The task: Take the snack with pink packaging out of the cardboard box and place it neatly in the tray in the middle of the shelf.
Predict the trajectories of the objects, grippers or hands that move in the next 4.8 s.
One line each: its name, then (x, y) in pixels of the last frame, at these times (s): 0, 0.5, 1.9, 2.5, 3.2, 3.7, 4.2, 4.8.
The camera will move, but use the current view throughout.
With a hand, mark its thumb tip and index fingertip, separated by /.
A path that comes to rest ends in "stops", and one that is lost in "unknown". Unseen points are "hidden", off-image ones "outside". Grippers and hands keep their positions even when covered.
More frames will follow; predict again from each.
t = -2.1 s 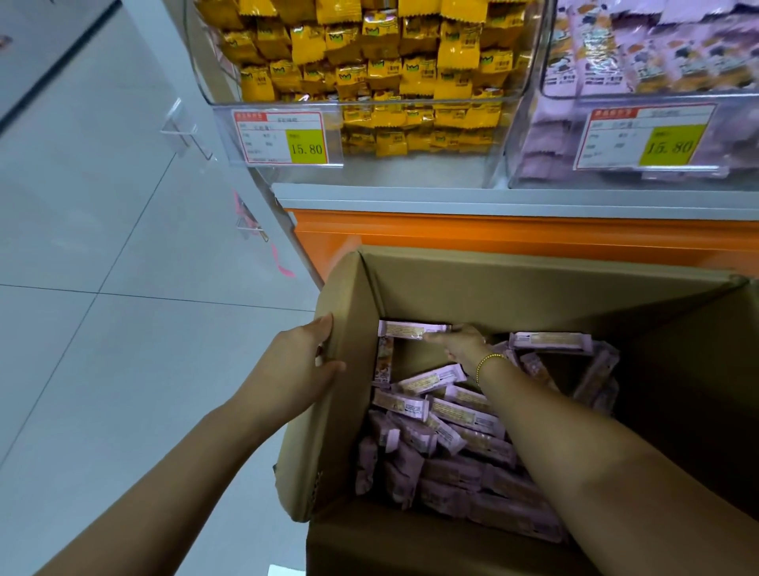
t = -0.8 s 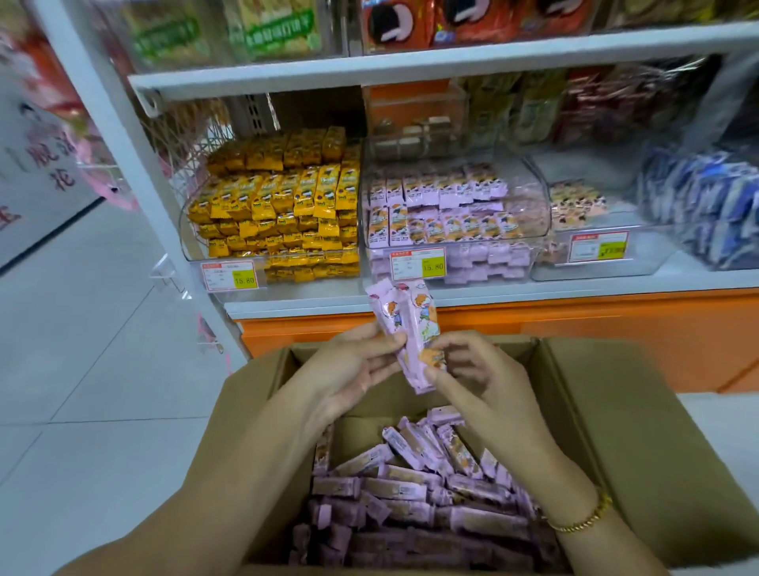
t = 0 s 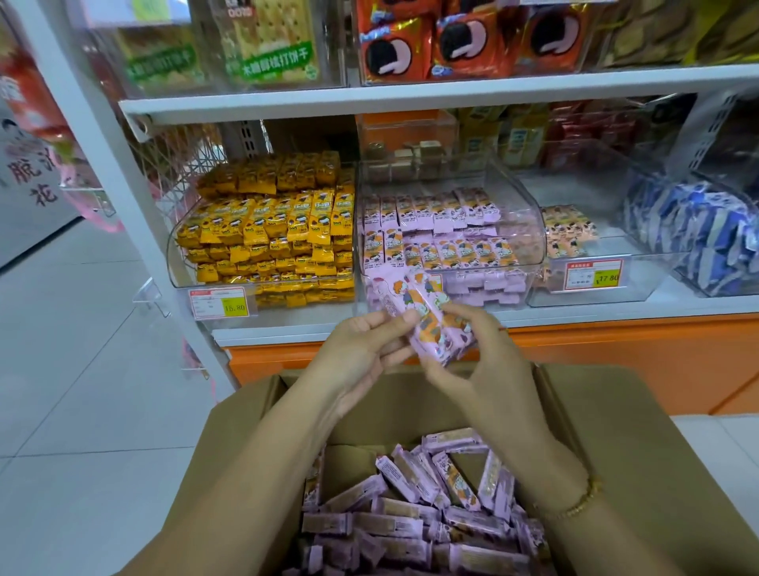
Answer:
pair of pink snack bars: (420, 314) (429, 247) stops
pair of pink snack bars: (406, 475) (406, 475) (392, 461) (374, 420) (402, 395) (444, 360) (464, 338) (439, 328)
left hand: (417, 318)/(427, 312) (364, 292)/(362, 260) (264, 459)/(258, 411) (297, 436)/(291, 428) (399, 387)/(414, 380) (435, 356)/(452, 338) (456, 361)/(463, 334) (448, 349)/(442, 319)
right hand: (419, 355)/(438, 309) (426, 260)/(445, 241) (389, 485)/(417, 448) (367, 446)/(378, 417) (415, 400)/(431, 396) (465, 380)/(466, 337) (468, 378)/(487, 331) (469, 355)/(460, 332)

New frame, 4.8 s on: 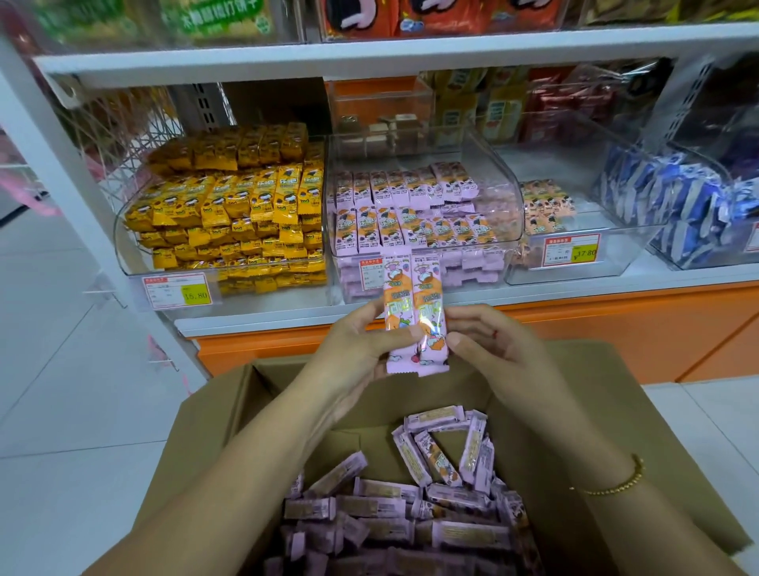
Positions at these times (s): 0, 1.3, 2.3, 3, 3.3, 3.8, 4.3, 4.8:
pair of pink snack bars: (414, 311) (442, 223) stops
pair of pink snack bars: (425, 457) (425, 457) (421, 448) (396, 441) (365, 398) (387, 424) (428, 391) (445, 361)
left hand: (424, 332)/(417, 300) (344, 273)/(333, 245) (249, 452)/(242, 408) (274, 417)/(264, 383) (324, 402)/(345, 445) (386, 408)/(400, 419) (406, 384)/(409, 386) (433, 364)/(445, 353)
right hand: (445, 338)/(436, 315) (429, 221)/(474, 227) (427, 455)/(440, 451) (390, 456)/(410, 442) (373, 434)/(376, 388) (401, 455)/(393, 390) (437, 373)/(452, 356) (469, 340)/(463, 336)

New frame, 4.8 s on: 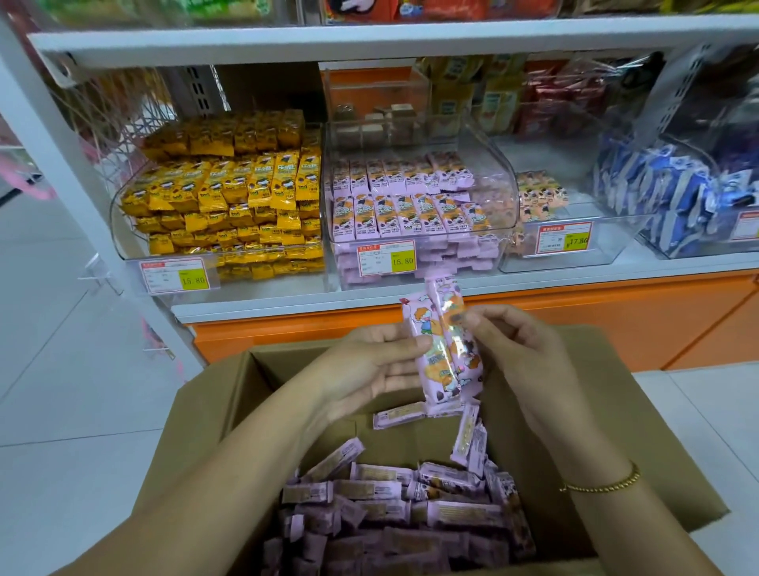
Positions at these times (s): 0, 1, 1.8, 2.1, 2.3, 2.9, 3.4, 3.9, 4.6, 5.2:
pair of pink snack bars: (442, 342) (433, 326) (416, 242) (427, 220) (478, 171) (476, 202) (478, 209) stops
pair of pink snack bars: (375, 481) (375, 481) (375, 481) (375, 481) (375, 481) (375, 481) (375, 481) (371, 475) (365, 477) (360, 486)
left hand: (430, 345)/(441, 336) (424, 307)/(442, 317) (412, 260)/(414, 241) (413, 244)/(416, 224) (382, 264)/(373, 223) (383, 271)/(371, 216) (336, 340)/(330, 352) (233, 448)/(239, 405) (236, 441)/(233, 399) (237, 440)/(237, 399)
right hand: (465, 322)/(460, 319) (452, 300)/(457, 272) (404, 291)/(439, 207) (419, 267)/(445, 189) (472, 201)/(498, 146) (476, 216)/(466, 210) (419, 298)/(437, 309) (383, 484)/(398, 471) (377, 496)/(385, 483) (367, 499)/(362, 463)

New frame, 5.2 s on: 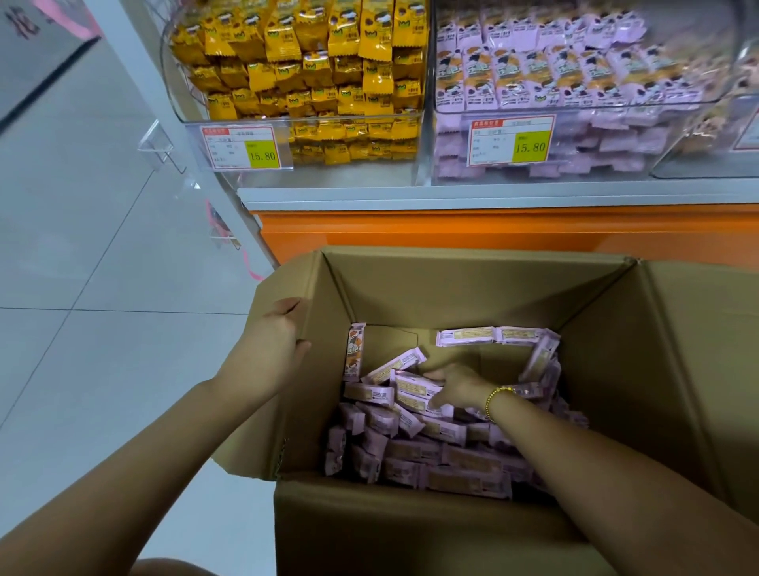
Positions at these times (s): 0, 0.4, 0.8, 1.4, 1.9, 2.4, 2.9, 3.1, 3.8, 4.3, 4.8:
pair of pink snack bars: (419, 393) (452, 336) (532, 302) (569, 275) (544, 238) outside (454, 8) (461, 0) stops
left hand: (309, 339)/(307, 298) (381, 306)/(383, 340) (500, 302)/(507, 304) (541, 290)/(543, 265) (534, 235)/(502, 234) (416, 169)/(412, 120) (409, 169)/(413, 117) (418, 163)/(418, 98) (328, 282)/(324, 280) (306, 361)/(300, 309) (309, 359)/(307, 309)
right hand: (426, 407)/(421, 373) (477, 354)/(455, 310) (552, 290)/(539, 232) (596, 253)/(586, 190) (576, 244)/(537, 165) outside/(547, 18) (455, 9)/(468, 16) (459, 23)/outside (418, 264)/(438, 262) (386, 424)/(371, 373) (405, 402)/(376, 367)

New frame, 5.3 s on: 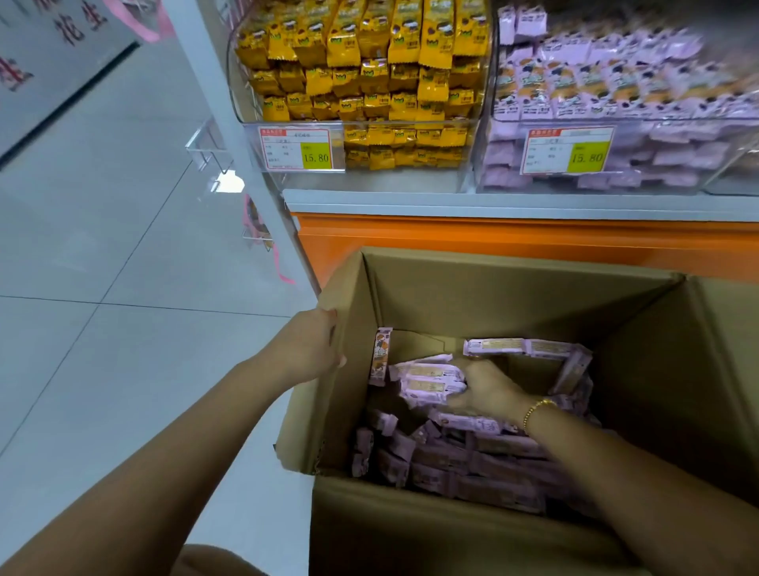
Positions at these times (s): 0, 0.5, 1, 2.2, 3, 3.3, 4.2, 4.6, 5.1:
pair of pink snack bars: (429, 382) (503, 312) (535, 224) (570, 6) stops
pair of pink snack bars: hidden (453, 401) (453, 401) (453, 401) (453, 401) (441, 391) (447, 361) (531, 314) (590, 178)
left hand: (345, 357)/(334, 337) (485, 315)/(495, 290) (536, 205)/(528, 213) (487, 130)/(491, 85) (344, 362)/(332, 320) (342, 360)/(331, 318) (374, 348)/(366, 288) (500, 296)/(519, 280) (563, 152)/(555, 162)
right hand: (444, 401)/(445, 378) (570, 320)/(503, 334) (587, 284)/(607, 203) (581, 2)/(600, 24) (502, 430)/(491, 389) (463, 406)/(463, 393) (450, 372)/(455, 379) (552, 302)/(491, 312) (600, 272)/(631, 150)

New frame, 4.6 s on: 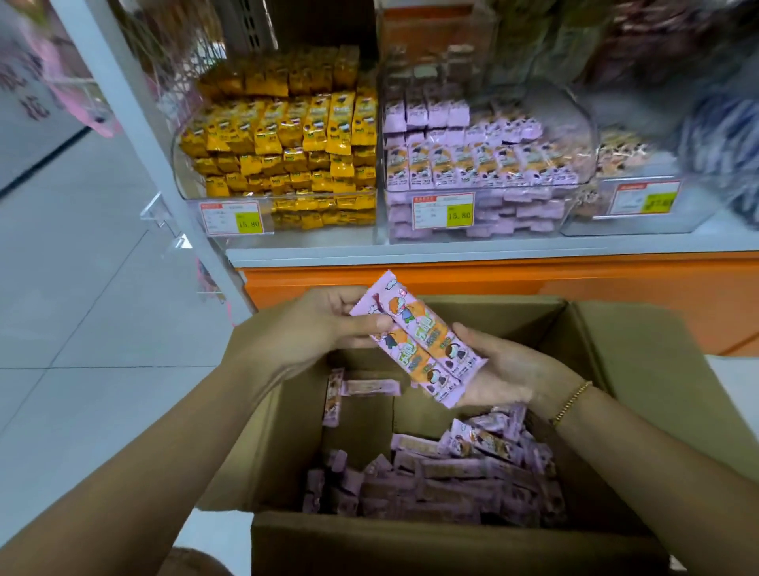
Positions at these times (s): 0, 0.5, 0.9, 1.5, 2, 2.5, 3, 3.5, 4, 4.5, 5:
pair of pink snack bars: (417, 338) (443, 233) (465, 162) (488, 97) (488, 107) stops
pair of pink snack bars: hidden hidden hidden hidden hidden hidden (364, 384) (412, 431) (409, 416) (388, 367) (428, 322)
left hand: (389, 325)/(405, 312) (420, 217)/(420, 223) (427, 145)/(432, 152) (395, 184)/(387, 147) (390, 211)/(379, 234) (295, 361)/(290, 340) (285, 393)/(273, 354) (286, 394)/(275, 357) (286, 396)/(277, 366) (329, 367)/(319, 323) (399, 295)/(406, 291)
right hand: (434, 328)/(393, 340) (461, 301)/(466, 213) (485, 224)/(490, 151) (478, 100)/(504, 113) (468, 139)/(484, 149) (423, 390)/(424, 385) (385, 390)/(372, 368) (427, 429)/(417, 412) (425, 435)/(417, 401) (393, 367)/(376, 371) (437, 308)/(402, 313)

